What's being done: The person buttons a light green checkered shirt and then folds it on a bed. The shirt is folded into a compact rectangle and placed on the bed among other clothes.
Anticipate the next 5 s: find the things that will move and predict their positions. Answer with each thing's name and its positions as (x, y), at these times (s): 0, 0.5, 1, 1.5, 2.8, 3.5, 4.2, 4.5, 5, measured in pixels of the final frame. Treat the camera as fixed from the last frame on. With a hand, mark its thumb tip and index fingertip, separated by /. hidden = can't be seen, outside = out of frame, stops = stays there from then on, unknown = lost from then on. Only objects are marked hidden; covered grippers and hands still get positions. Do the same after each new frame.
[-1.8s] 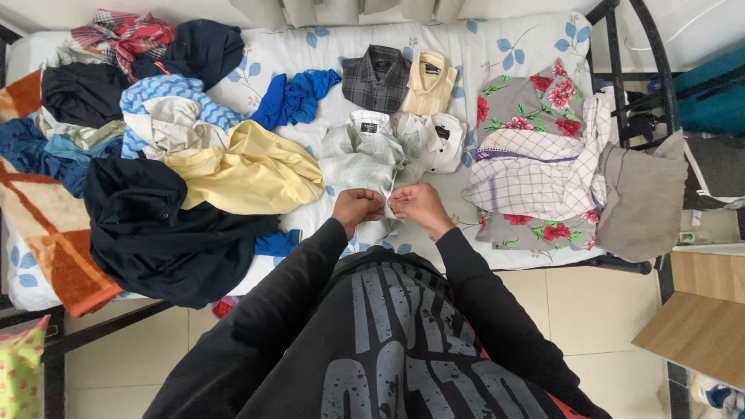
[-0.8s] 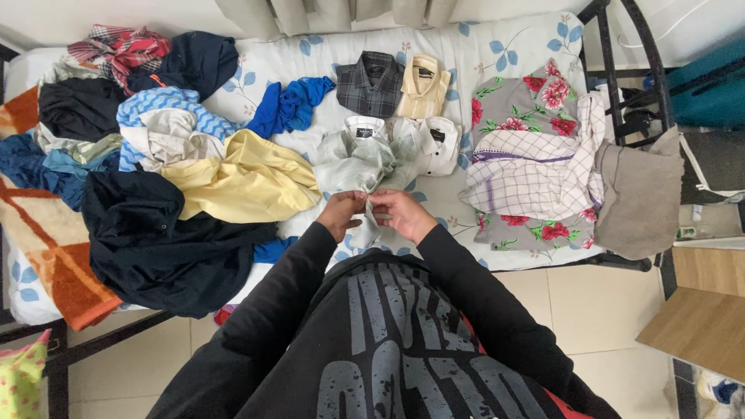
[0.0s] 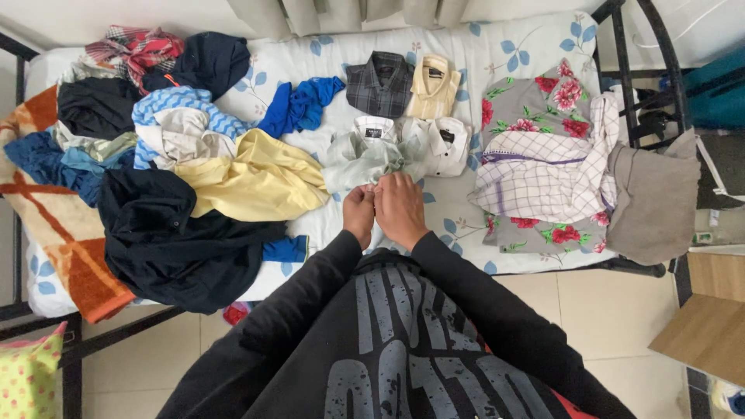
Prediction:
light green checkered shirt: (372, 161) (369, 165) (388, 176) (359, 101) (361, 163) (365, 155) stops
left hand: (371, 188)/(378, 193) (382, 187)/(380, 183) (354, 132)/(350, 127) (367, 143)/(359, 137) (374, 209)/(374, 208) (361, 187)/(359, 184) (376, 197)/(374, 199) stops
right hand: (376, 190)/(383, 194) (382, 200)/(381, 191) (422, 111)/(430, 105) (402, 122)/(408, 121) (388, 211)/(391, 214) (369, 203)/(385, 209) (382, 201)/(390, 203) (385, 197)/(384, 198) (380, 203)/(383, 200)

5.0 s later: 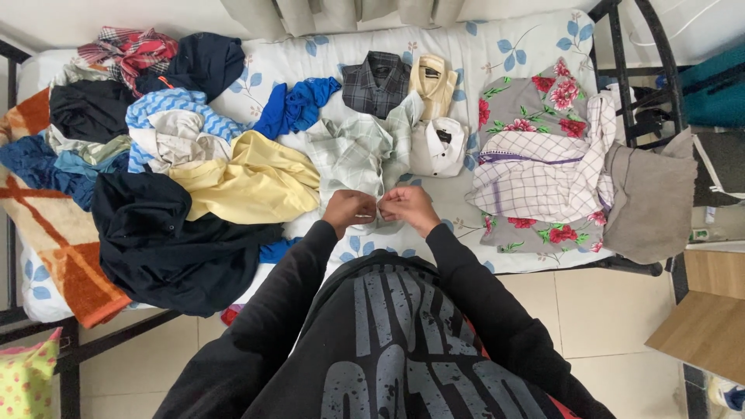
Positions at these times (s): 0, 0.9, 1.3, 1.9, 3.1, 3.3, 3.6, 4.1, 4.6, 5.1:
light green checkered shirt: (363, 156) (360, 150) (359, 149) (366, 155) (364, 167) (366, 167) (362, 157) (374, 162) (370, 180) (372, 183)
left hand: (375, 203)/(374, 205) (369, 190)/(370, 196) (366, 182)/(369, 188) (349, 184)/(337, 182) (388, 235)/(374, 217) (385, 234)/(378, 225) (393, 209)/(385, 204) (388, 216)/(377, 212) (405, 287)/(407, 281) (383, 210)/(375, 214)
right hand: (377, 206)/(380, 202) (371, 196)/(372, 194) (368, 200)/(374, 193) (403, 184)/(405, 168) (404, 164)/(403, 164) (408, 158)/(406, 160) (404, 161)/(402, 163) (420, 146)/(419, 146) (385, 258)/(391, 252) (384, 305)/(372, 296)

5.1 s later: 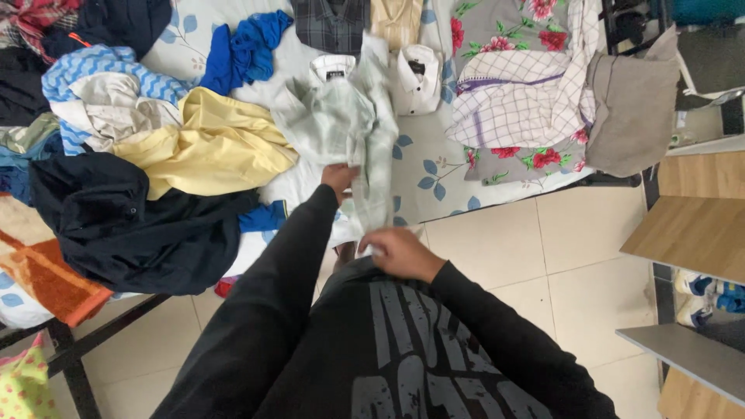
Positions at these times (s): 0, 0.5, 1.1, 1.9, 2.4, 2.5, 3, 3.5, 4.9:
light green checkered shirt: (345, 130) (361, 165) (351, 101) (318, 39) (265, 22) (269, 42) (270, 35) (348, 79) (341, 129)
left hand: (360, 160)/(352, 165) (347, 224)/(349, 230) (262, 71)/(278, 61) outside outside unknown
right hand: (376, 257)/(362, 251) (381, 123)/(393, 101) (432, 95)/(481, 69) outside (407, 93)/outside (416, 112)/outside outside outside (460, 173)/(451, 166)

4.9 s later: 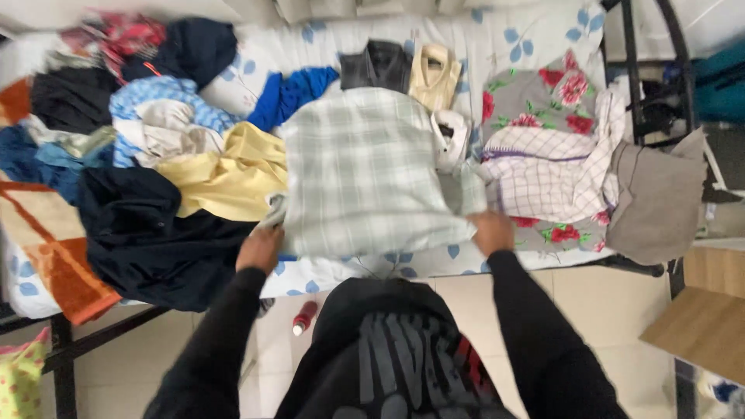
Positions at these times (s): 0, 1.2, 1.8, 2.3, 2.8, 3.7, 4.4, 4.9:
light green checkered shirt: (367, 175) (359, 198) (365, 189) (355, 211) (359, 213) (350, 204) (348, 196) (356, 190)
left hand: (272, 247)/(280, 234) (163, 266)/(172, 251) (341, 259)/(313, 255) (321, 301)/(320, 307) (258, 249)/(257, 255) (330, 261)/(292, 247) (304, 273)/(307, 269) (296, 179)/(294, 179)
right hand: (476, 234)/(468, 225) (525, 223)/(519, 222) (429, 256)/(429, 250) (426, 263)/(441, 265) (485, 198)/(489, 195) (356, 219)/(384, 211) (316, 271)/(331, 259) (332, 263)/(338, 265)

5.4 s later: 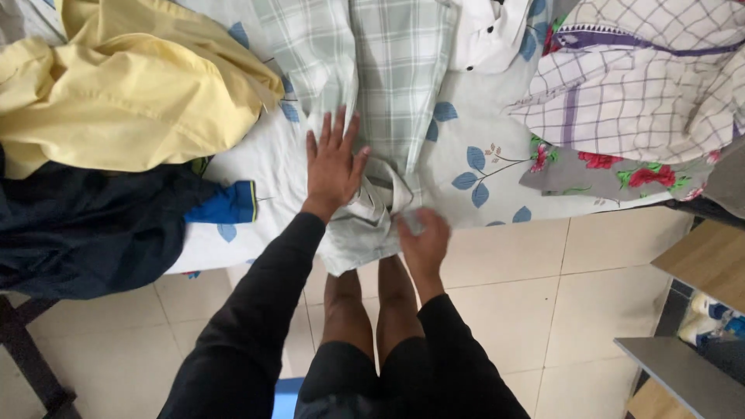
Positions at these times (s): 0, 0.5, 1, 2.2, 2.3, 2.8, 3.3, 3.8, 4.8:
light green checkered shirt: (367, 116) (369, 103) (328, 124) (330, 126) (328, 130) (321, 131) (318, 136) (338, 229) (327, 180)
left hand: (367, 148)/(358, 115) (435, 114)/(383, 69) (285, 86)/(261, 71) (331, 236)/(338, 235) (308, 241)/(308, 221) (352, 213)/(338, 181) (358, 205)/(348, 177) (300, 242)/(298, 223) (288, 213)/(282, 190)
right hand: (395, 222)/(414, 219) (395, 205)/(407, 174) (325, 216)/(322, 189) (331, 228)/(330, 195) (332, 233)/(334, 196) (337, 34)/(353, 2) (335, 73)/(300, 49) (371, 257)/(359, 244) (384, 205)/(374, 205)

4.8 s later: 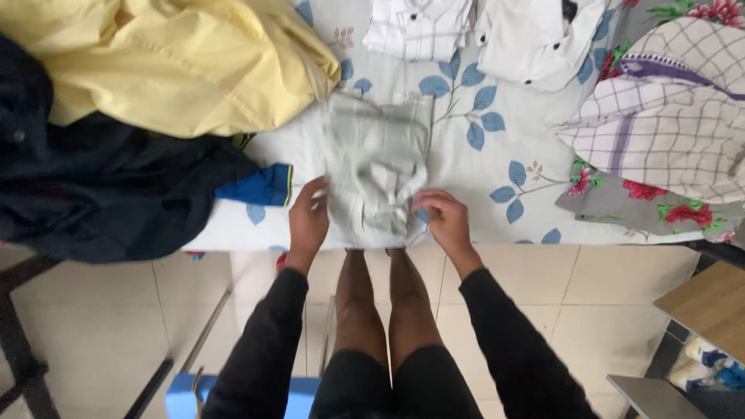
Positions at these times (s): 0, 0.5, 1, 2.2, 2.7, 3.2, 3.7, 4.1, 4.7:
light green checkered shirt: (375, 169) (376, 151) (381, 152) (382, 154) (381, 166) (383, 157) (386, 175) (389, 173) (569, 15)
left hand: (329, 197)/(327, 173) (354, 166)/(344, 143) (364, 173)/(340, 147) (375, 125)/(350, 91) (347, 133)/(335, 129) (364, 193)/(359, 165) (353, 186)/(318, 164) (375, 184)/(359, 158) (540, 35)/outside
right hand: (427, 203)/(418, 201) (413, 167)/(413, 145) (393, 167)/(411, 149) (400, 129)/(420, 99) (427, 119)/(438, 127) (400, 185)/(401, 165) (417, 173)/(456, 159) (417, 183)/(428, 163) (587, 64)/(618, 26)

